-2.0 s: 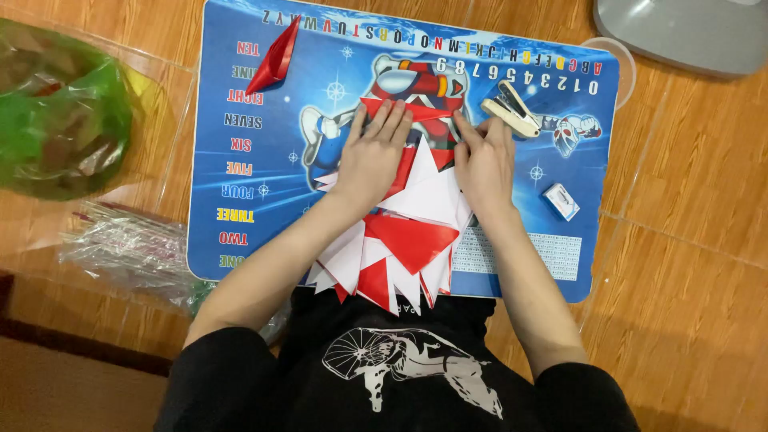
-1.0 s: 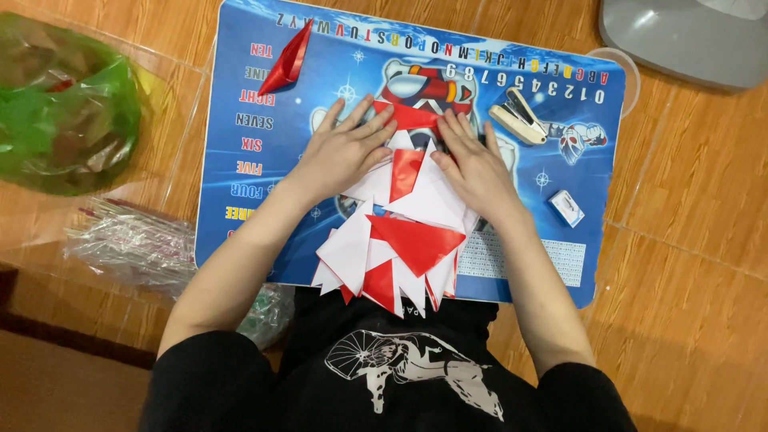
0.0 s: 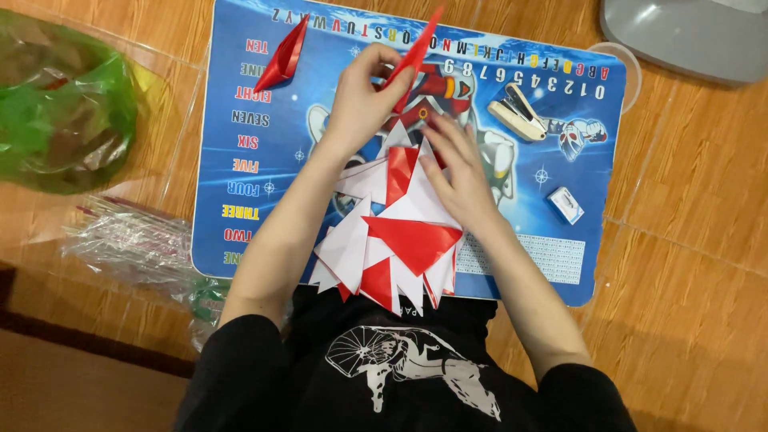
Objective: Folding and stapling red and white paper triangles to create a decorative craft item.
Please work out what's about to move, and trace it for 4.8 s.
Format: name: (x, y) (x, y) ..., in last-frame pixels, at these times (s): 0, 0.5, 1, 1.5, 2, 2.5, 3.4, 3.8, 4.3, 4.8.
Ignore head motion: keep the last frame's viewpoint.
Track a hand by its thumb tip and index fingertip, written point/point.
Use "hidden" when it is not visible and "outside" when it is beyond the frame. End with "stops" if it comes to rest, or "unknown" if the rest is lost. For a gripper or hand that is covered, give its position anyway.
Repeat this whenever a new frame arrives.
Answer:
red paper triangle folded into a petal: (415, 58) (450, 72) (440, 90) (438, 108) (447, 111) (461, 128) (450, 115) (464, 118) (454, 133) (448, 90)
left hand: (410, 72)/(401, 68) (432, 80)/(442, 75) (438, 104)/(426, 58) (397, 61)/(414, 62) (423, 104)/(430, 65) (445, 132)/(458, 105) (440, 116)/(445, 89) (450, 117)/(458, 104) (438, 126)/(456, 100) (416, 91)/(414, 83)
right hand: (426, 160)/(425, 127) (435, 129)/(458, 92) (458, 123)/(458, 108) (458, 124)/(459, 125) (461, 120)/(464, 108) (452, 135)/(456, 111) (450, 132)/(452, 110) (471, 109)/(483, 89) (458, 127)/(475, 103) (435, 132)/(439, 114)

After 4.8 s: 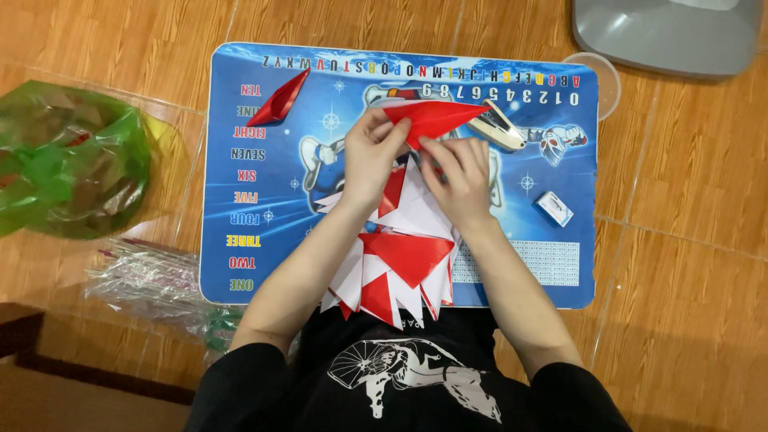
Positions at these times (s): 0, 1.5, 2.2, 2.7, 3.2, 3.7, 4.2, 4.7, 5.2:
red paper triangle folded into a petal: (432, 119) (447, 117) (406, 127) (467, 127) (455, 135) (450, 131) (452, 154) (437, 162) (470, 162)
left hand: (404, 122)/(402, 115) (421, 136)/(430, 102) (403, 129)/(398, 119) (431, 172)/(446, 108) (427, 151)/(429, 114) (431, 151)/(437, 131) (434, 158)/(442, 140) (417, 142)/(423, 138) (430, 149)/(436, 142)
right hand: (424, 157)/(424, 140) (446, 144)/(446, 132) (447, 144)/(445, 117) (485, 130)/(481, 123) (448, 158)/(456, 146) (452, 147)/(454, 145) (468, 143)/(454, 154) (449, 162)/(442, 145) (454, 151)/(453, 151)

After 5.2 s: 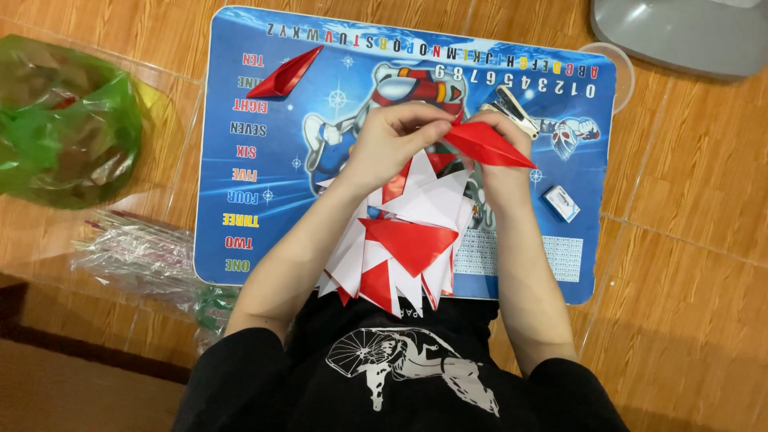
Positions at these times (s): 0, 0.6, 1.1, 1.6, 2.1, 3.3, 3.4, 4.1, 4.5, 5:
red paper triangle folded into a petal: (482, 144) (470, 158) (472, 135) (455, 139) (457, 140) (427, 107) (424, 101) (446, 115) (455, 122) (460, 118)
cream stapler: (512, 113) (512, 113) (512, 113) (512, 113) (512, 113) (506, 108) (492, 110) (459, 145) (461, 144) (463, 137)
left hand: (442, 128)/(449, 120) (440, 147)/(446, 132) (449, 124)/(453, 110) (442, 122)/(447, 113) (443, 124)/(449, 113) (407, 91)/(411, 81) (405, 90)/(408, 77) (432, 116)/(434, 96) (440, 126)/(443, 107) (450, 144)/(444, 110)
right hand: (466, 131)/(465, 131) (477, 133)/(460, 136) (473, 127)/(470, 126) (453, 134)/(451, 134) (455, 134)/(452, 132) (490, 117)/(516, 96) (481, 120)/(495, 102) (451, 162)/(457, 125) (452, 163)/(460, 127) (458, 149)/(469, 125)

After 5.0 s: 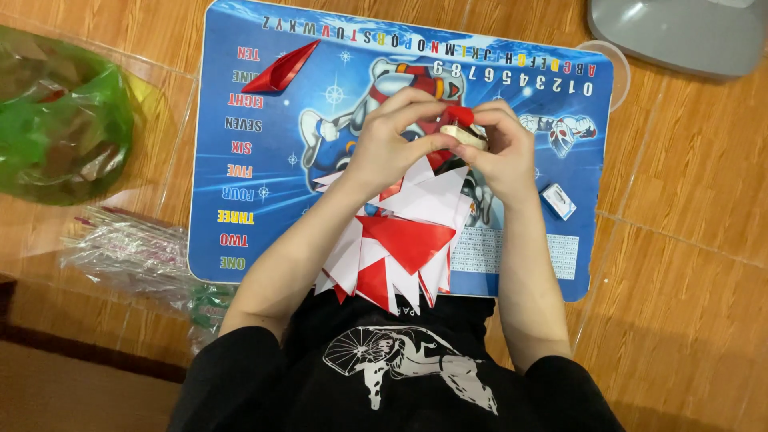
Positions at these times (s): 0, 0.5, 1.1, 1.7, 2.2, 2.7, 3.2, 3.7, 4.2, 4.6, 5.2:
red paper triangle folded into a petal: (458, 115) (455, 107) (429, 77) (439, 81) (457, 105) (442, 82) (482, 102) (483, 104) (485, 100) (456, 111) (459, 115)
stack of folded red paper petals: (282, 71) (282, 71) (282, 71) (282, 71) (282, 71) (282, 71) (282, 71) (291, 67) (431, 93) (460, 103) (462, 111)
cream stapler: (463, 134) (459, 129) (469, 112) (477, 111) (483, 117) stops
left hand: (448, 142)/(443, 107) (449, 133)/(443, 98) (402, 81)/(407, 70) (400, 78)/(410, 74) (415, 90)/(422, 83) (395, 74)/(402, 68) (442, 126)/(450, 103) (275, 92)/(266, 53) (413, 120)/(416, 88) (427, 132)/(432, 100) (433, 142)/(453, 99)
right hand: (455, 147)/(467, 122) (453, 141)/(469, 112) (458, 126)/(481, 92) (492, 105)/(503, 88) (449, 132)/(452, 106) (523, 103)/(505, 94) (467, 124)/(457, 124) (472, 119)/(464, 123) (467, 120)/(456, 116) (444, 133)/(436, 129) (434, 143)/(427, 128)

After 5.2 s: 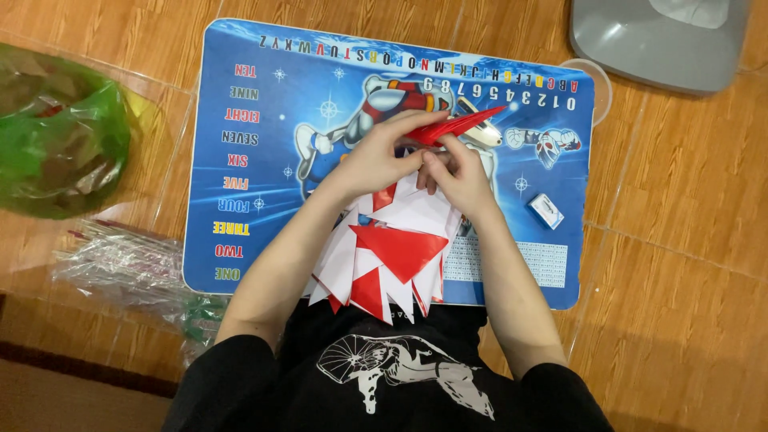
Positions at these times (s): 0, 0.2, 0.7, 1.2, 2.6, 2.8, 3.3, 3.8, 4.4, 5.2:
stack of folded red paper petals: (452, 125) (449, 128) (283, 51) (279, 72) stops
white and red paper triangle: (415, 209) (415, 209) (415, 209) (412, 204) (491, 119) (491, 118) (506, 107) (443, 129) (450, 112) (444, 108)
red paper triangle: (401, 248) (401, 248) (401, 248) (401, 248) (431, 198) (425, 212) (425, 212) (411, 209) stops
left hand: (426, 155)/(444, 114) (429, 150)/(442, 119) (284, 58)/(272, 47) (365, 89)/(360, 70) (440, 192)/(444, 179) (433, 204)/(432, 193) (425, 221)/(442, 188) (428, 133)/(435, 121) (405, 118)/(418, 94) (423, 133)/(413, 119)
right hand: (427, 156)/(420, 142) (440, 147)/(426, 156) (483, 123)/(468, 121) (407, 180)/(422, 168) (543, 113)/(529, 98) (543, 114)/(530, 103) (557, 115)/(542, 95) (483, 134)/(477, 114) (475, 127)/(479, 126) (477, 129)/(475, 116)

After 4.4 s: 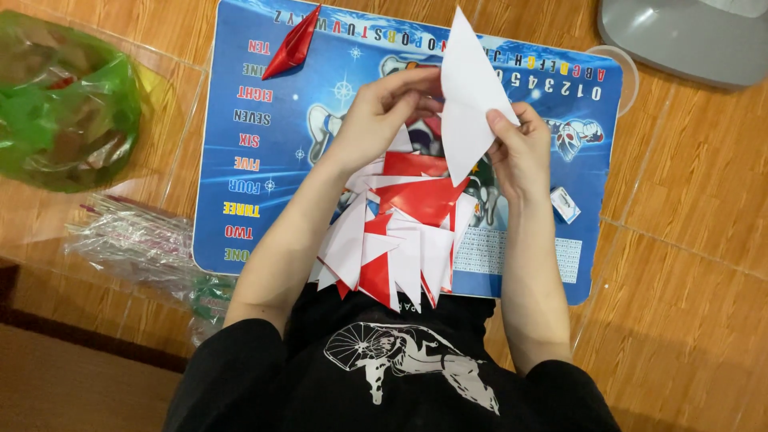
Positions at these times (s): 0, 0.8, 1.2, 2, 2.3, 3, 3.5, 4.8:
white and red paper triangle: (470, 96) (465, 91) (469, 126) (474, 143) (474, 144) (471, 142) (466, 135) (501, 118)
left hand: (422, 101)/(436, 75) (440, 117)/(430, 102) (443, 131)/(448, 74) (460, 138)/(465, 139) (459, 138)/(462, 139) (460, 135)/(459, 138) (451, 116)/(456, 125) (442, 121)/(439, 112)
right hand: (494, 113)/(498, 112) (497, 115)/(495, 101) (491, 116)/(489, 92) (507, 111)/(504, 121) (507, 111)/(502, 123) (509, 110)/(503, 122) (511, 107)/(509, 123) (542, 92)/(547, 96)

